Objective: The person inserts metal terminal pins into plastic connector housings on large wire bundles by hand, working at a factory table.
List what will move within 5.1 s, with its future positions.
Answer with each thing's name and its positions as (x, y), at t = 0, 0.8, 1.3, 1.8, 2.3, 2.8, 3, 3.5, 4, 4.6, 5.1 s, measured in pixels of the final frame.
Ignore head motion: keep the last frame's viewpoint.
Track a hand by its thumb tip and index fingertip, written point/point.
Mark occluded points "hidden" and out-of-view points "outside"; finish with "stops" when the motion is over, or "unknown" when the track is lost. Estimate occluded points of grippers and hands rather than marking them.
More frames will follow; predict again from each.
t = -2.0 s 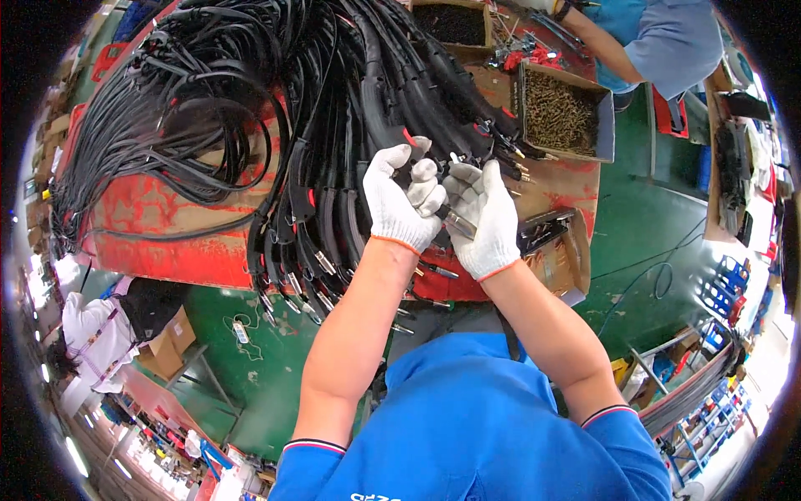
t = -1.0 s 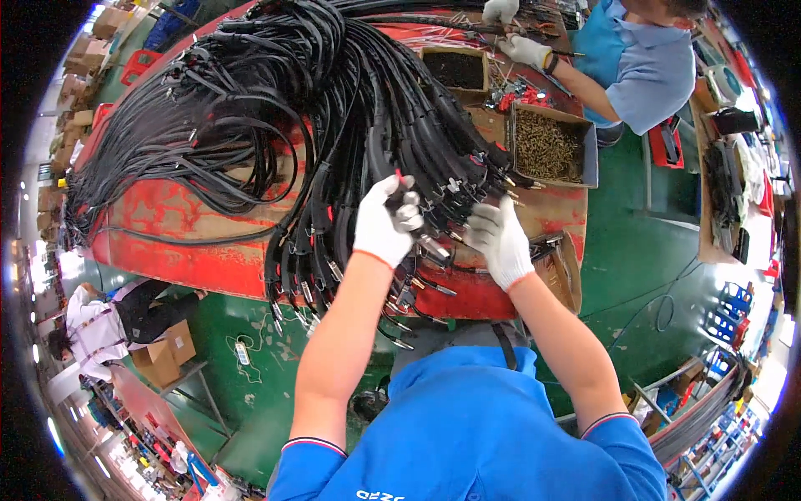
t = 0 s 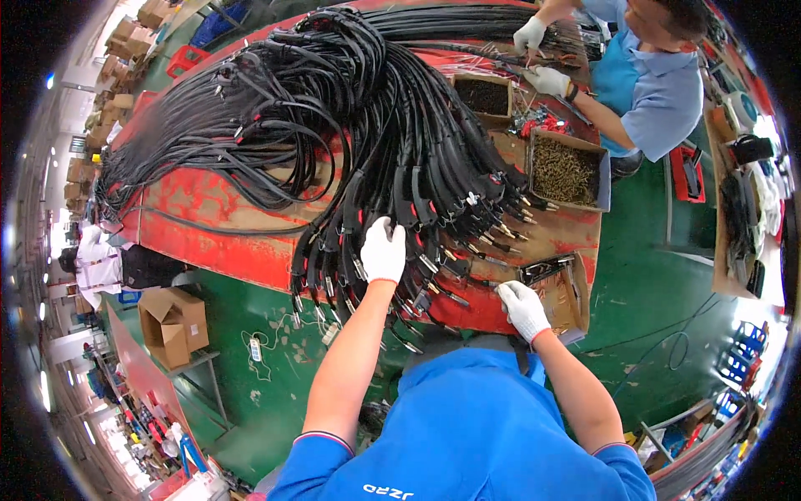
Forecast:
black welding torch with red trigger and cable: hidden hidden hidden hidden (413, 194) (411, 209) (414, 205) (414, 207) (427, 204) (441, 194) (442, 196)
left hand: (405, 227)/(392, 219) (414, 188)/(400, 192) (342, 189)/(331, 187) (405, 201)/(397, 196) (434, 200)/(413, 195) (417, 186)/(422, 190) (416, 182)/(421, 186) (419, 184)/(423, 187) (428, 181)/(432, 184) (435, 173)/(441, 177) (438, 172)/(442, 176)
right hand: (506, 289)/(502, 295) (511, 302)/(510, 308) (515, 306)/(513, 311) (516, 307)/(513, 313) (586, 312)/(581, 309) (549, 301)/(555, 296) (544, 293)/(550, 291) (544, 292)/(553, 288) (514, 269)/(513, 264) (504, 247)/(510, 238) (501, 248)/(500, 240)

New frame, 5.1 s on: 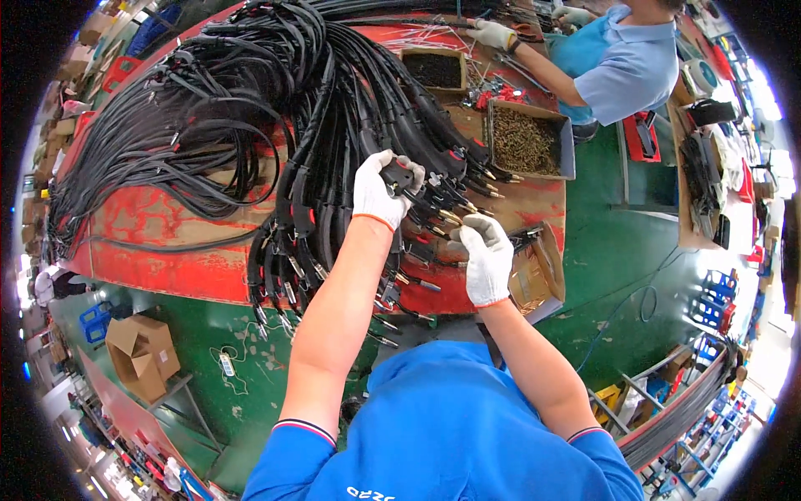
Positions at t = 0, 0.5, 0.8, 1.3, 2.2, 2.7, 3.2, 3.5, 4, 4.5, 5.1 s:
small copper contact tip: (458, 220) (451, 227) (455, 223) hidden hidden hidden hidden hidden hidden hidden (444, 238)
right hand: (471, 228)/(469, 220) (464, 234)/(460, 227) (467, 225)/(462, 216) (470, 223)/(469, 239) (465, 225)/(467, 230) (465, 227)/(469, 229) (465, 230)/(468, 228) (461, 232)/(463, 233) (463, 229)/(463, 234) (464, 227)/(461, 234) (454, 237)/(452, 244)

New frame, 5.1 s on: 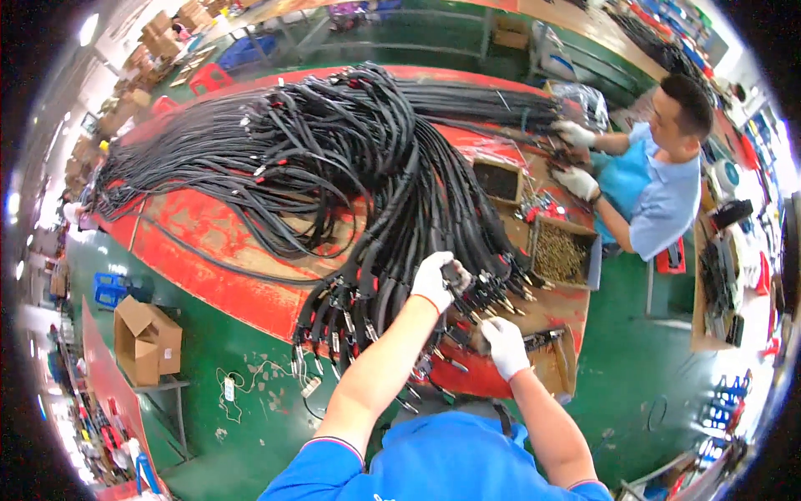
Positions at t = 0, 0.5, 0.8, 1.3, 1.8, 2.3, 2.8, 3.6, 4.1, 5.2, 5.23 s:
black welding torch with red trigger and cable: (452, 274) (450, 275) (456, 274) (448, 272) (447, 269) (448, 271) (438, 267) (442, 264) (431, 253) (426, 243) (426, 243)
small copper contact tip: (481, 323) (483, 325) (487, 323) (482, 323) (484, 321) (479, 323) (477, 319) (473, 312) (459, 303) (446, 288) (446, 289)
small flat silver wrench: hidden hidden hidden hidden hidden hidden hidden hidden (504, 318) (463, 298) (463, 297)
left hand: (451, 253)/(453, 260) (450, 254)/(453, 261) (454, 254)/(458, 260) (449, 253)/(453, 259) (447, 250)/(452, 254) (449, 251)/(453, 259) (438, 248)/(446, 255) (441, 249)/(452, 247) (427, 235)/(447, 244) (426, 222)/(443, 235) (426, 222)/(444, 235)
right hand: (489, 324)/(486, 329) (488, 328)/(492, 323) (492, 325)/(493, 324) (488, 326)/(487, 327) (488, 327)/(493, 327) (485, 327)/(480, 335) (557, 375)/(561, 373) (533, 381)/(539, 378) (510, 333)/(501, 322) (489, 299)/(474, 288) (489, 298)/(474, 288)

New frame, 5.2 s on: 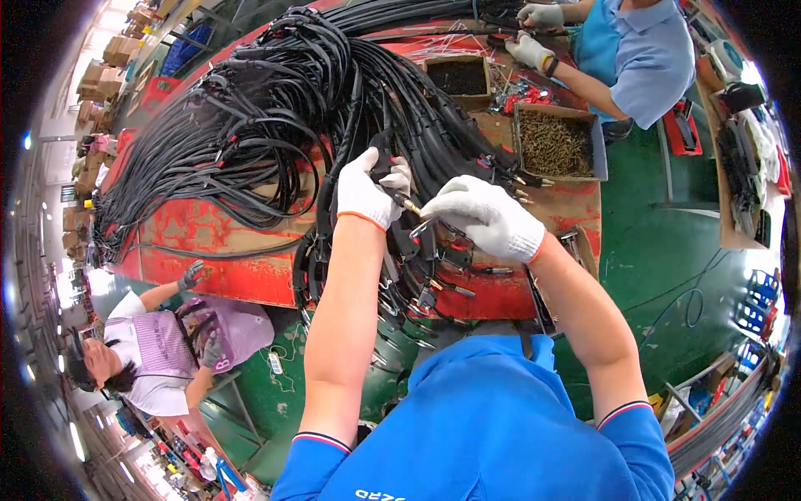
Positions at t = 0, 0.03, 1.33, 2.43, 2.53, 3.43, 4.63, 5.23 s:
black welding torch with red trigger and cable: (382, 169) (382, 170) (380, 163) (382, 163) (381, 162) (384, 163) (393, 178) (394, 186)
small copper contact tip: (419, 213) (419, 213) hidden (425, 216) (423, 216) (420, 213) (440, 236) (440, 241)
small flat silver wrench: (424, 225) (424, 225) (403, 168) (432, 221) (431, 221) (429, 219) hidden hidden
left hand: (375, 147)/(399, 155) (375, 147)/(399, 154) (374, 143)/(394, 152) (378, 140)/(403, 152) (379, 141)/(403, 152) (382, 141)/(403, 150) (384, 164)/(412, 169) (382, 165)/(413, 173)
right hand: (459, 219)/(433, 212) (459, 218)/(433, 211) (440, 206)/(435, 204) (457, 209)/(448, 203) (457, 209)/(446, 204) (444, 221)/(439, 219) (560, 289)/(561, 286) (576, 248)/(579, 243)

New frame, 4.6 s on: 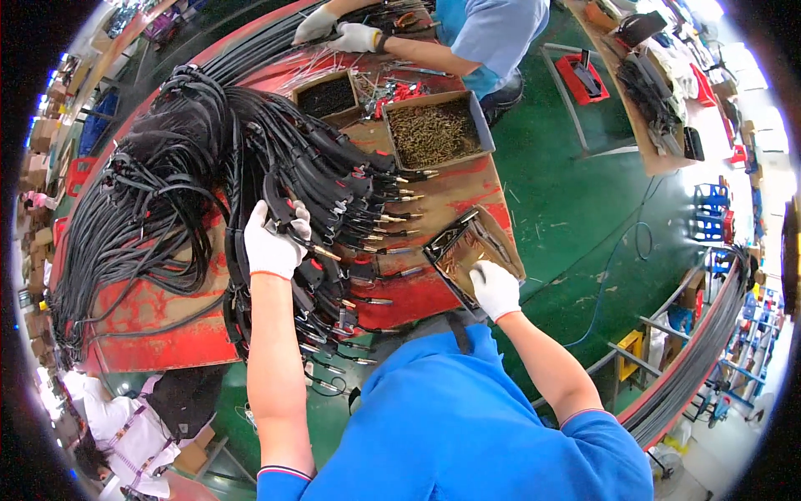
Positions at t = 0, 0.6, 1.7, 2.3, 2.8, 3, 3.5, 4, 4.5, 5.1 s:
black welding torch with red trigger and cable: (282, 213) (284, 221) (290, 210) (298, 209) (295, 219) (296, 221) (295, 221) (294, 229) (296, 268) (296, 268)
small copper contact tip: (334, 257) (336, 262) (358, 241) hidden hidden hidden hidden hidden hidden hidden
metal torch nozzle: hidden (480, 222) (376, 245) (368, 241) (357, 246) (356, 252) (352, 252) (342, 265) (348, 303) hidden
left hand: (265, 203)/(290, 201) (264, 205)/(292, 204) (282, 184)/(291, 187) (292, 185)/(299, 191) (302, 197)/(294, 192) (305, 200)/(295, 195) (302, 200)/(295, 196) (301, 208)/(296, 203) (266, 265)/(254, 267) (345, 252)/(331, 246)
right hand: (480, 272)/(481, 269) (486, 226)/(489, 220) (377, 244)/(385, 240) (358, 250)/(360, 235) (347, 248)/(351, 244) (346, 240)/(350, 260) (345, 231)/(343, 256) (334, 256)/(339, 257) (424, 256)/(424, 261) (445, 277)/(445, 281)

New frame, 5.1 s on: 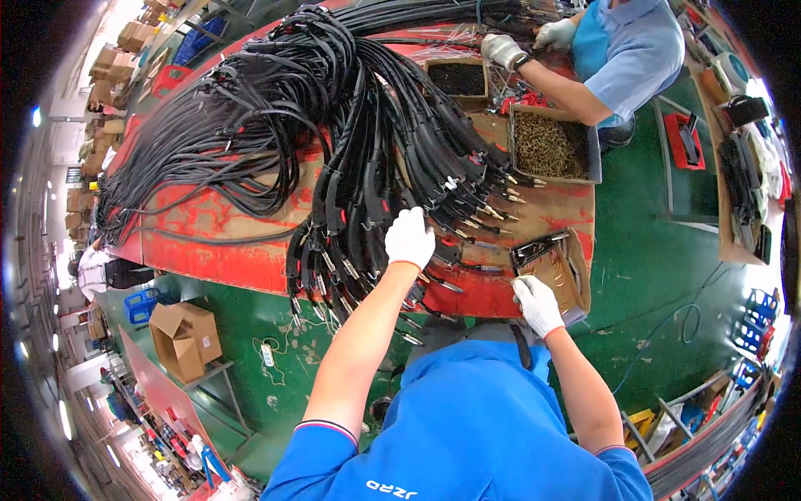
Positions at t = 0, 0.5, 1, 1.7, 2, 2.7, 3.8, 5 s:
black welding torch with red trigger and cable: hidden hidden (417, 159) (399, 177) (395, 179) (402, 177) (413, 173) (416, 170)
left hand: (434, 229)/(422, 218) (415, 231)/(406, 222) (448, 158)/(424, 163) (402, 157)/(406, 163) (392, 162)/(400, 164) (392, 162)/(405, 161) (407, 157)/(415, 156) (409, 152)/(417, 153)
right hand: (520, 284)/(518, 288) (548, 297)/(547, 295) (554, 315)/(553, 313) (554, 296)/(558, 293) (532, 280)/(539, 280) (537, 266)/(547, 267) (518, 249)/(515, 235) (472, 229)/(474, 218)

